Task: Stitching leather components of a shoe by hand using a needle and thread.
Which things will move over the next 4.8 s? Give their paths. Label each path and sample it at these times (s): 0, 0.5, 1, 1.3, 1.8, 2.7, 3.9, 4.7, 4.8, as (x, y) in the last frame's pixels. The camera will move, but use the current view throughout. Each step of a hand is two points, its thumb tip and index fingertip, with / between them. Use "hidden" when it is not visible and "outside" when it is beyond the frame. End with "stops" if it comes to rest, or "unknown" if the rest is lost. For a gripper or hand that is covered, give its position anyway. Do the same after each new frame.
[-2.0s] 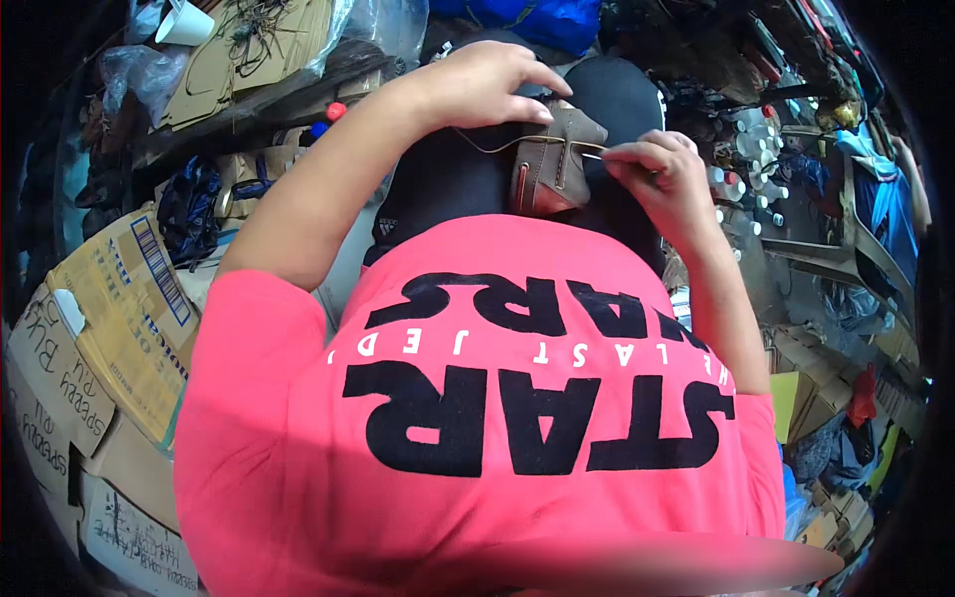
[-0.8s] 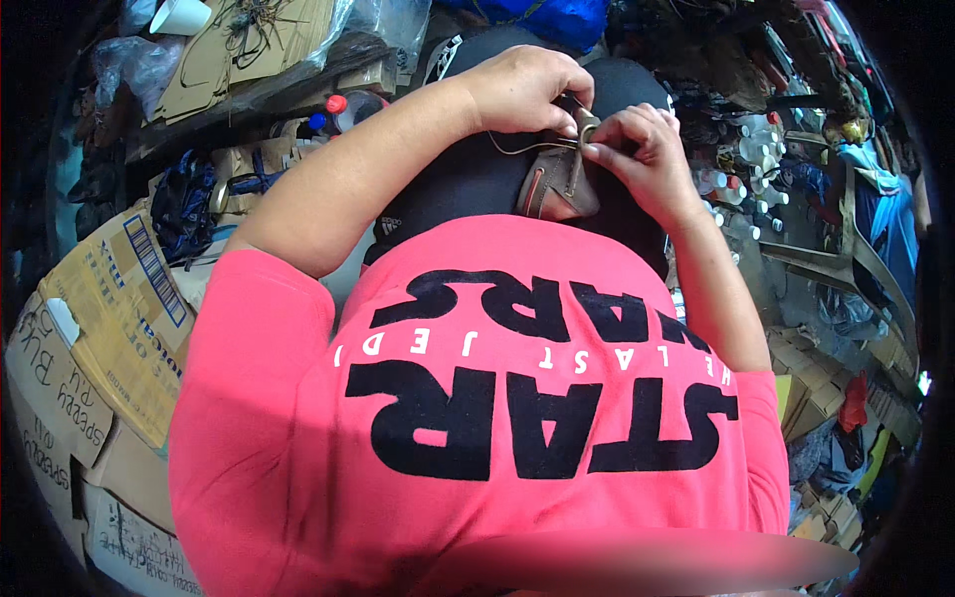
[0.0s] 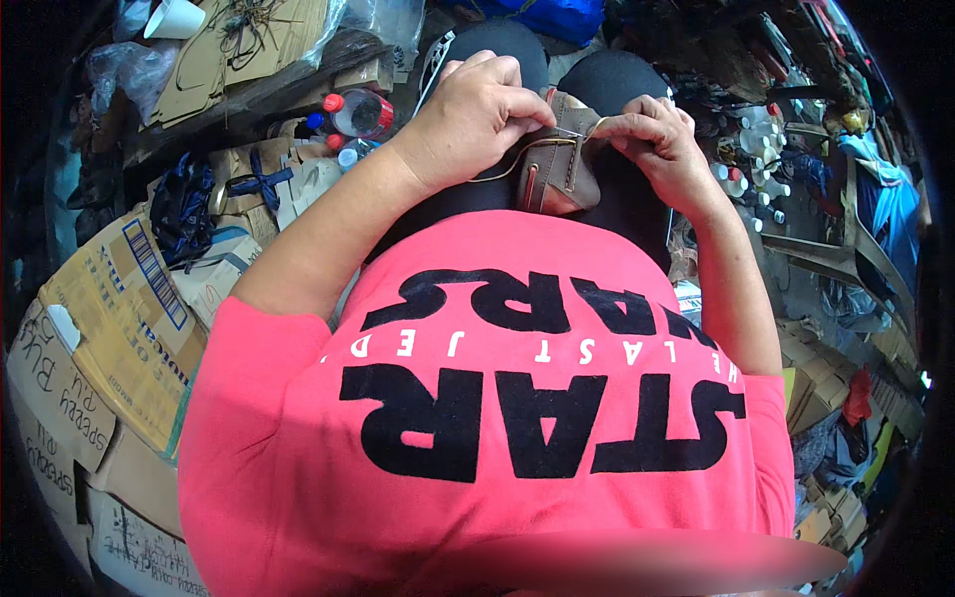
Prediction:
tan stitching thread: (528, 146) (550, 140) (526, 145) (546, 148) (585, 134) (566, 135) stops
steel sewing needle: hidden hidden (590, 137) (560, 135) (549, 130) hidden hidden hidden hidden
left hand: (535, 122)/(547, 121) (536, 126)/(552, 126) (531, 132)/(546, 125) (545, 139)/(549, 124) (524, 130)/(526, 122) (416, 106)/(423, 100) (469, 76)/(460, 77) (442, 53)/(448, 56) (440, 53)/(448, 56)
right hand: (617, 144)/(596, 134) (619, 146)/(598, 137) (604, 148)/(591, 131) (585, 145)/(586, 131) (650, 132)/(655, 115) (681, 150)/(681, 151) (698, 127)/(693, 139) (674, 119)/(672, 135) (674, 120)/(672, 134)

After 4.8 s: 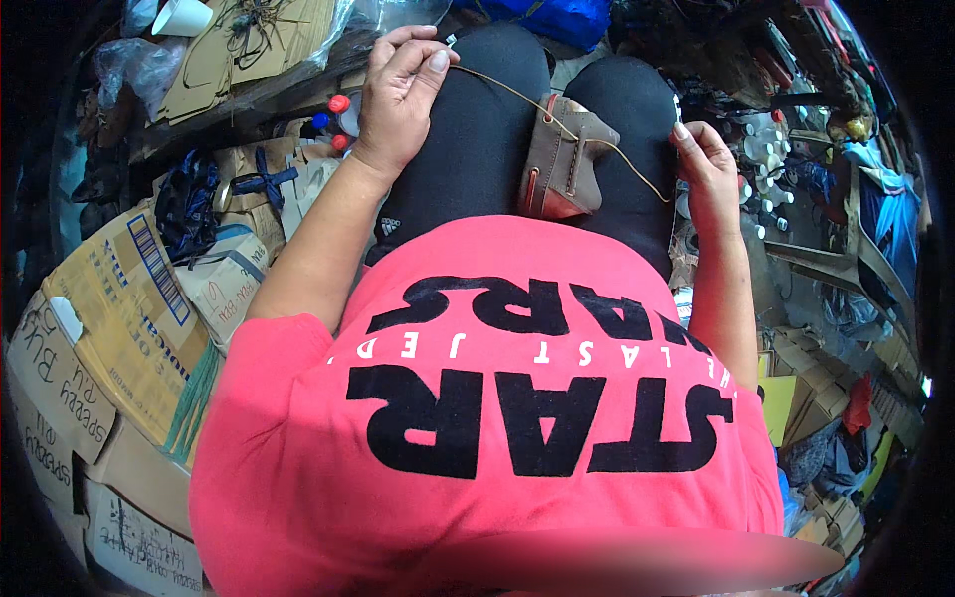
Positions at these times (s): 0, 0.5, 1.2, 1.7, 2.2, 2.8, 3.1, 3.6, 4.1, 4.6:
left hand: (445, 56)/(453, 59) (443, 53)/(453, 58) (446, 55)/(457, 58) (446, 55)/(457, 58) (447, 55)/(459, 57) (445, 57)/(457, 60) (444, 57)/(458, 59) (449, 56)/(461, 59) (465, 67)/(469, 70) (468, 83)/(476, 73)

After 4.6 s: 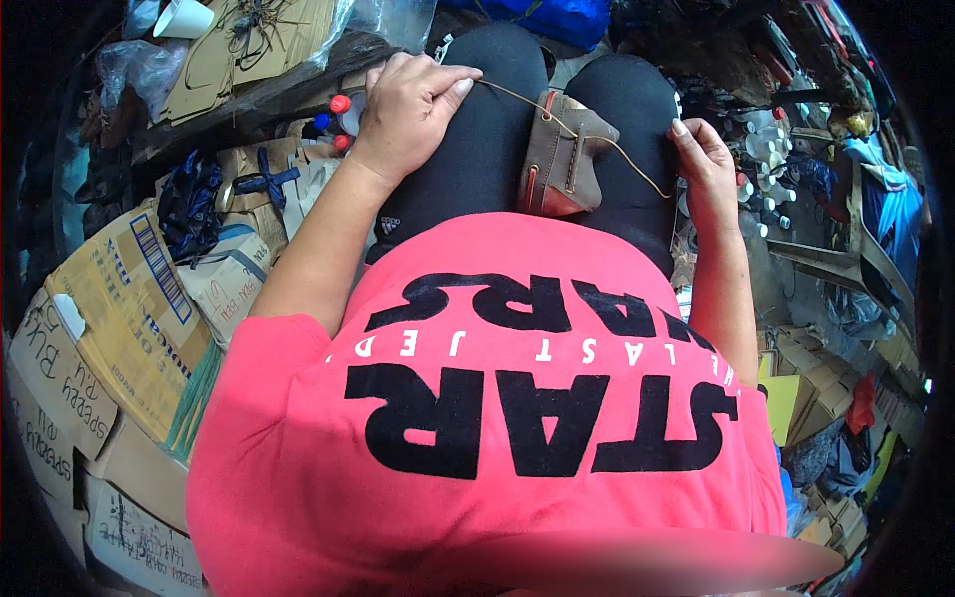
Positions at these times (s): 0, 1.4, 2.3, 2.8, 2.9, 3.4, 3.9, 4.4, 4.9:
tan stitching thread: (575, 136) (575, 135) (613, 183) (603, 185) (599, 184) (501, 105) (529, 140) (554, 139) (553, 141)
steel sewing needle: hidden hidden hidden hidden hidden (370, 40) (559, 123) (570, 133) (588, 133)
left hand: (467, 82)/(475, 72) (516, 88)/(511, 39) (563, 122)/(575, 104) (566, 117)/(569, 91) (548, 80)/(552, 59) (368, 29)/(389, 9) (529, 114)/(546, 106) (539, 128)/(563, 121) (546, 132)/(552, 119)
right hand: (677, 121)/(673, 136) (656, 177)/(651, 154) (615, 148)/(611, 135) (596, 146)/(604, 136) (603, 151)/(604, 138) (612, 166)/(594, 140) (630, 157)/(595, 136) (621, 154)/(595, 138) (590, 148)/(591, 131)

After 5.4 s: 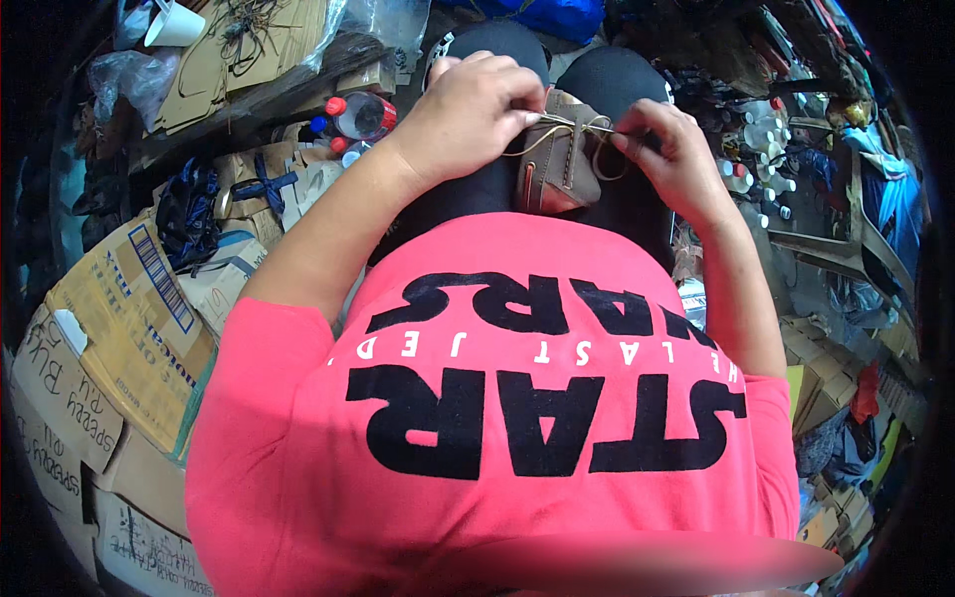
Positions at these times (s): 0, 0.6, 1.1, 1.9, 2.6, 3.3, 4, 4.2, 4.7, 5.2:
tan stitching thread: (564, 131) (567, 124) (571, 116) (536, 115) (534, 120) (533, 128) (570, 131) (564, 130) (533, 131) (585, 128)
left hand: (529, 116)/(528, 110) (407, 69)/(412, 60) (355, 23)/(347, 36) (563, 112)/(567, 94) (563, 120)/(568, 105) (530, 108)/(549, 102) (556, 122)/(570, 117) (537, 118)/(560, 116) stops
right hand: (616, 140)/(624, 134) (703, 121)/(696, 122) (750, 117)/(743, 130) (625, 135)/(617, 120) (610, 134)/(601, 123) (616, 137)/(598, 127) (619, 134)/(602, 125) (614, 140)/(596, 128) (609, 135)/(596, 124) (625, 126)/(628, 116)

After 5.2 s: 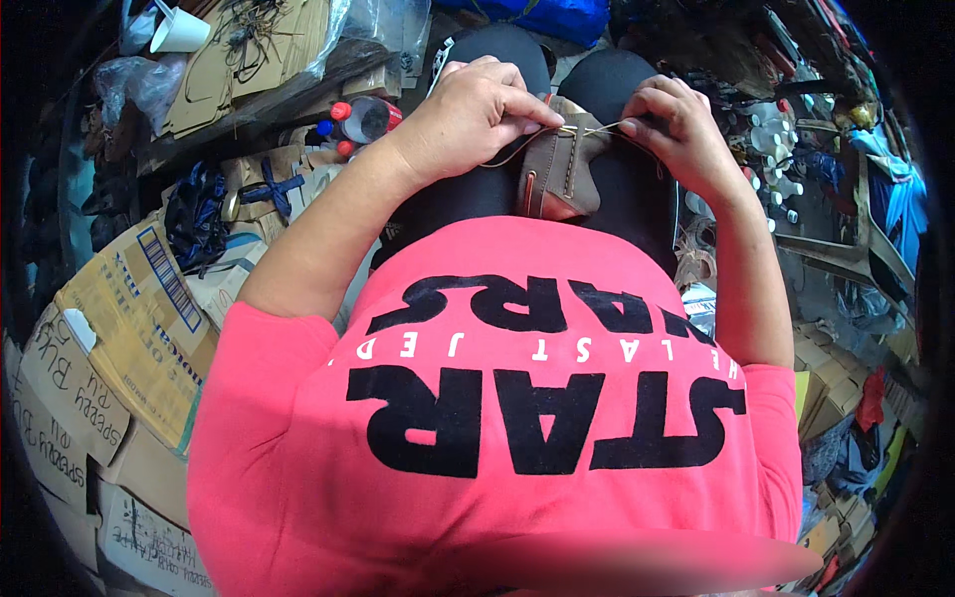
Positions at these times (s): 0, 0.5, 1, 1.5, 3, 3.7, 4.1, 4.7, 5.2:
tan stitching thread: (585, 133) (609, 113) (601, 115) (564, 133) (582, 129) (562, 121) (545, 131) (535, 142) (536, 145)
steel sewing needle: (594, 131) (594, 131) (595, 132) (566, 127) hidden hidden hidden hidden hidden
steel sewing needle: (569, 127) (585, 128) (563, 130) (581, 128) hidden (606, 126) (600, 132) (592, 139) (598, 141)
left hand: (531, 126)/(555, 120) (552, 125)/(565, 118) (540, 137)/(549, 120) (550, 137)/(553, 122) (451, 20)/(462, 36) (564, 113)/(575, 95) (567, 130)/(575, 115) (564, 143)/(567, 129) (565, 145)/(570, 135)
right hand: (626, 130)/(629, 121) (646, 121)/(644, 102) (612, 136)/(608, 118) (586, 137)/(590, 120) (715, 82)/(692, 90) (628, 137)/(623, 124) (626, 142)/(619, 129) (607, 145)/(603, 136) (606, 148)/(605, 140)

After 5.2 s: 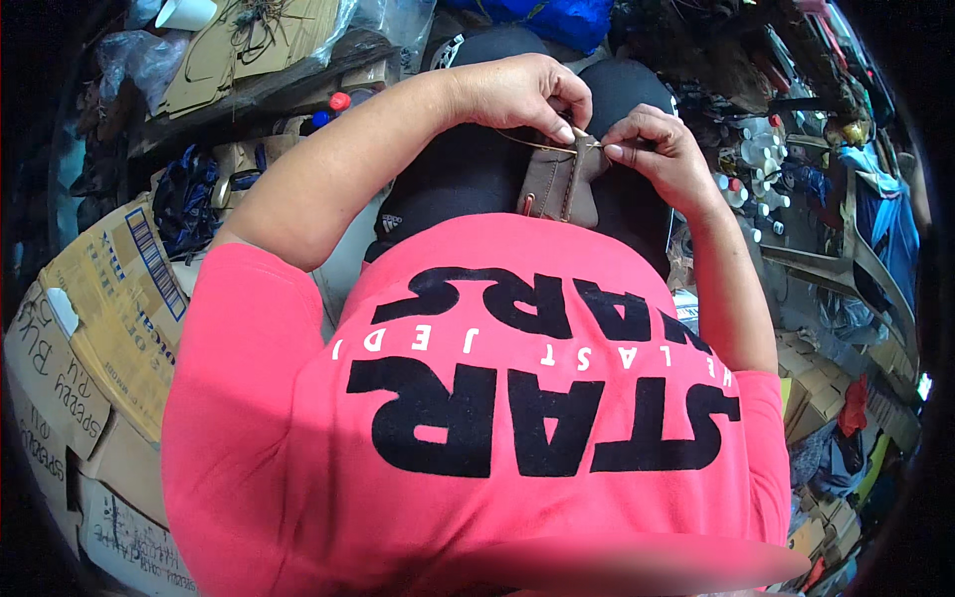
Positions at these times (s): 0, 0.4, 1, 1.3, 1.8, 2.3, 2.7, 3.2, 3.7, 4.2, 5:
tan stitching thread: (537, 145) (562, 146) (535, 150) (559, 150) (559, 153) (565, 154) (559, 152) (550, 149) (563, 149) (556, 152) (544, 168)
left hand: (567, 146)/(572, 137) (568, 145)/(572, 136) (567, 152)/(580, 145) (559, 113)/(581, 105) (537, 141)/(555, 131) (548, 142)/(560, 135) (534, 140)/(551, 134) (528, 134)/(552, 131) (550, 141)/(556, 131) (542, 144)/(529, 135) (564, 138)/(566, 127)
right hand: (606, 152)/(606, 144) (612, 153)/(613, 145) (603, 154)/(607, 150) (606, 172)/(608, 160) (623, 163)/(602, 150) (617, 153)/(600, 146) (615, 161)/(599, 150) (615, 158)/(604, 143) (616, 154)/(615, 139) (612, 150)/(623, 149) (597, 149)/(606, 146)

